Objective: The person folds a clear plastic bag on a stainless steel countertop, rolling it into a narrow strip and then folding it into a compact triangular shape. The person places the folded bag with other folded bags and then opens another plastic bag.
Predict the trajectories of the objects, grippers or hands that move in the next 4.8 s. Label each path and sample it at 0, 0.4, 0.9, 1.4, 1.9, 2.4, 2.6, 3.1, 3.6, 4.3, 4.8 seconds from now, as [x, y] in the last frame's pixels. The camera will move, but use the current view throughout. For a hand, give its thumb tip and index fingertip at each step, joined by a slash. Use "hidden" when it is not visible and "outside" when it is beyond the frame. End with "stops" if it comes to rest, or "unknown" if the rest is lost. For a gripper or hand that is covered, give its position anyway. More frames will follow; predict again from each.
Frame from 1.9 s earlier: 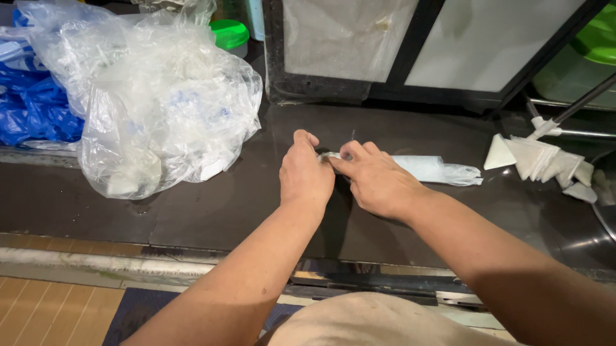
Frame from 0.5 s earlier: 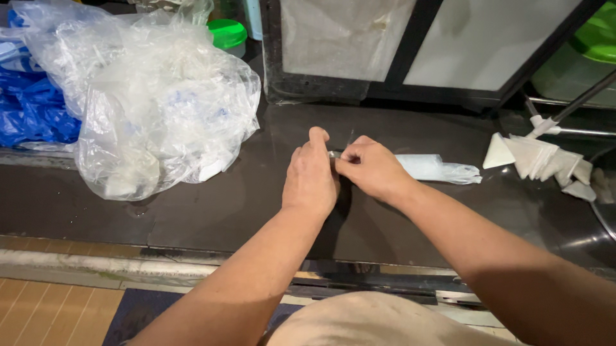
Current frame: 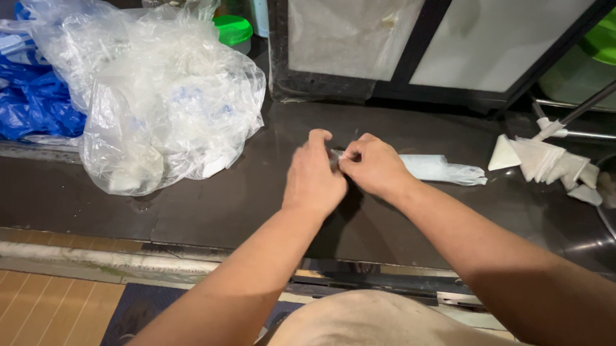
left hand: [334, 167]/[327, 138] [317, 163]/[332, 154] [314, 162]/[324, 140] [330, 167]/[342, 164] [332, 180]/[345, 164] [348, 173]/[347, 172] [348, 174]/[350, 169] [332, 171]/[339, 170] [330, 154]/[315, 140] [333, 151]/[324, 137] [338, 164]/[333, 142]
right hand: [342, 164]/[348, 163] [344, 163]/[344, 163] [345, 171]/[360, 170] [351, 172]/[360, 168] [347, 185]/[348, 153] [411, 184]/[426, 156] [398, 181]/[393, 163] [358, 194]/[345, 173] [354, 192]/[346, 176] [357, 175]/[353, 156] [349, 161]/[354, 151]

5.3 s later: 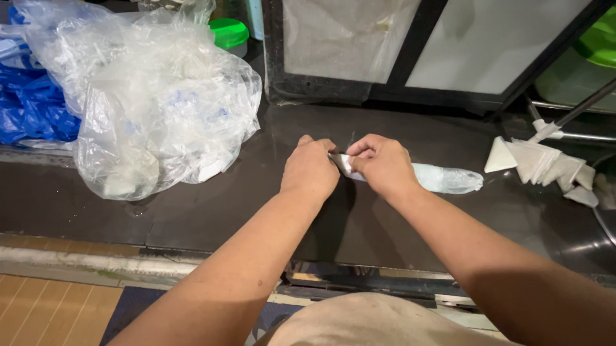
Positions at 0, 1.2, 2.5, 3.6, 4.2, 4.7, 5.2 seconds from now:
folded clear plastic bag: [408, 174] [413, 174] [411, 171] [412, 172] [408, 171] [389, 174] [391, 175]
left hand: [327, 162]/[334, 151] [338, 173]/[345, 166] [335, 164]/[327, 144] [326, 148]/[319, 132] [345, 159]/[347, 159] [321, 162]/[319, 146] [324, 166]/[312, 140]
right hand: [351, 162]/[352, 155] [358, 161]/[360, 158] [365, 180]/[353, 165] [359, 186]/[351, 167] [359, 186]/[351, 168] [347, 189]/[331, 164] [355, 185]/[334, 165]

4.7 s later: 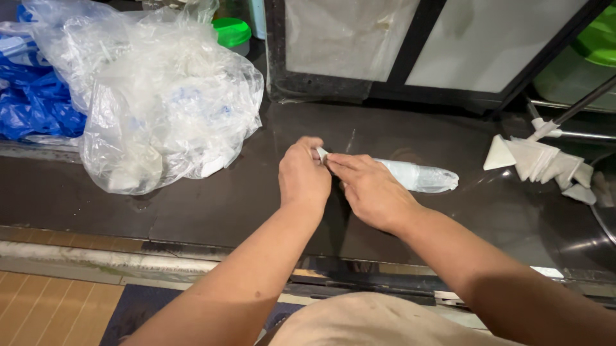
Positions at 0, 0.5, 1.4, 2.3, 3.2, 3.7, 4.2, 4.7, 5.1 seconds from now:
left hand: [321, 160]/[319, 144] [324, 164]/[313, 139] [328, 184]/[337, 162] [338, 179]/[344, 163] [349, 179]/[344, 161] [336, 163]/[335, 161] [331, 159]/[331, 154] [333, 160]/[344, 156] [335, 182]/[347, 171]
right hand: [347, 187]/[331, 162] [355, 183]/[334, 163] [371, 179]/[352, 165] [363, 192]/[362, 164] [374, 178]/[358, 157] [377, 175]/[350, 159] [383, 178]/[350, 160] [382, 176]/[354, 159] [382, 175]/[357, 158]

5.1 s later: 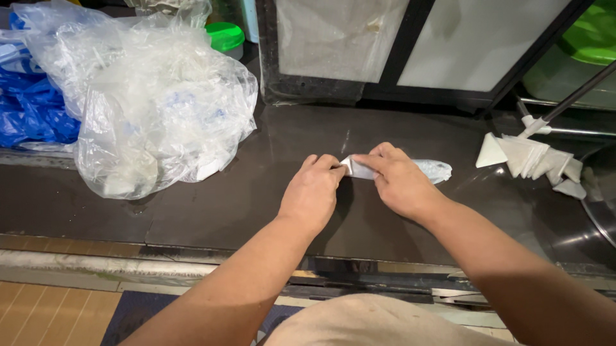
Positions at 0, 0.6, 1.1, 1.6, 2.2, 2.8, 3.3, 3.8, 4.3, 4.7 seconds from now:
left hand: [332, 184]/[343, 173] [339, 169]/[338, 167] [341, 172]/[334, 167] [337, 169]/[330, 156] [335, 172]/[343, 159] [349, 184]/[353, 173] [349, 190]/[353, 178] [354, 191]/[357, 169] [353, 191]/[355, 180] [343, 168]/[348, 155]
right hand: [378, 176]/[354, 159] [376, 182]/[349, 164] [369, 189]/[353, 173] [362, 190]/[342, 174] [375, 176]/[359, 167] [365, 183]/[359, 179] [370, 182]/[370, 165] [395, 200]/[405, 166] [369, 186]/[363, 173] [367, 190]/[364, 178]

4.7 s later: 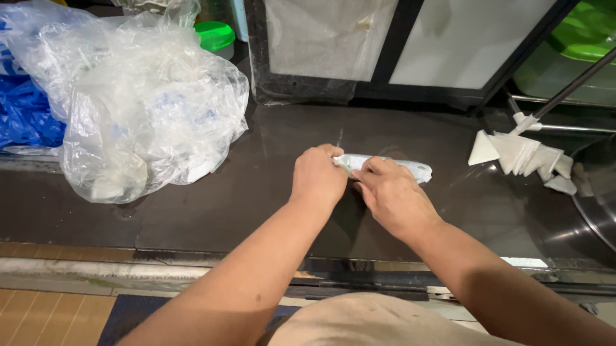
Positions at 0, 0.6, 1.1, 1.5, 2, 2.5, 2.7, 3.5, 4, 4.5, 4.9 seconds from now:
folded clear plastic bag: [382, 168] [385, 168] [387, 172] [385, 170] [384, 170] [374, 171] [373, 172] [367, 173] [370, 174] [371, 171] [375, 172]
left hand: [335, 167]/[339, 153] [340, 162]/[334, 165] [339, 164]/[343, 152] [338, 180]/[352, 169] [339, 193]/[350, 176] [335, 186]/[346, 175] [337, 188]/[347, 173] [337, 190]/[347, 175] [334, 196]/[346, 172] [329, 189]/[343, 174] [337, 166]/[335, 144]
right hand: [359, 188]/[356, 176] [362, 185]/[358, 178] [359, 169]/[365, 171] [361, 167]/[369, 170] [362, 178]/[360, 165] [358, 177]/[352, 167] [355, 189]/[354, 166] [377, 179]/[353, 149] [386, 192]/[392, 172] [377, 192]/[350, 169] [382, 196]/[353, 170]

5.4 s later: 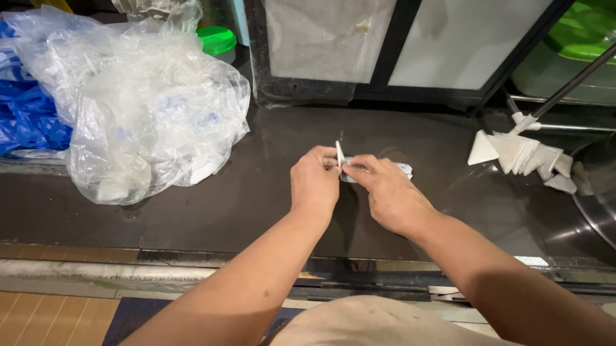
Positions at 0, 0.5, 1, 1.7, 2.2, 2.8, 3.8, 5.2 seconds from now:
left hand: [336, 167]/[335, 155] [347, 164]/[351, 163] [351, 170]/[353, 165] [346, 170]/[352, 155] [354, 185]/[368, 179] [357, 195]/[367, 187] [357, 196]/[367, 188] [343, 170]/[341, 157]
right hand: [376, 191]/[347, 170] [384, 197]/[362, 175] [389, 189]/[363, 166] [394, 191]/[365, 170] [407, 194]/[381, 169] [398, 198]/[382, 181] [397, 190]/[385, 175] [375, 199]/[359, 171]

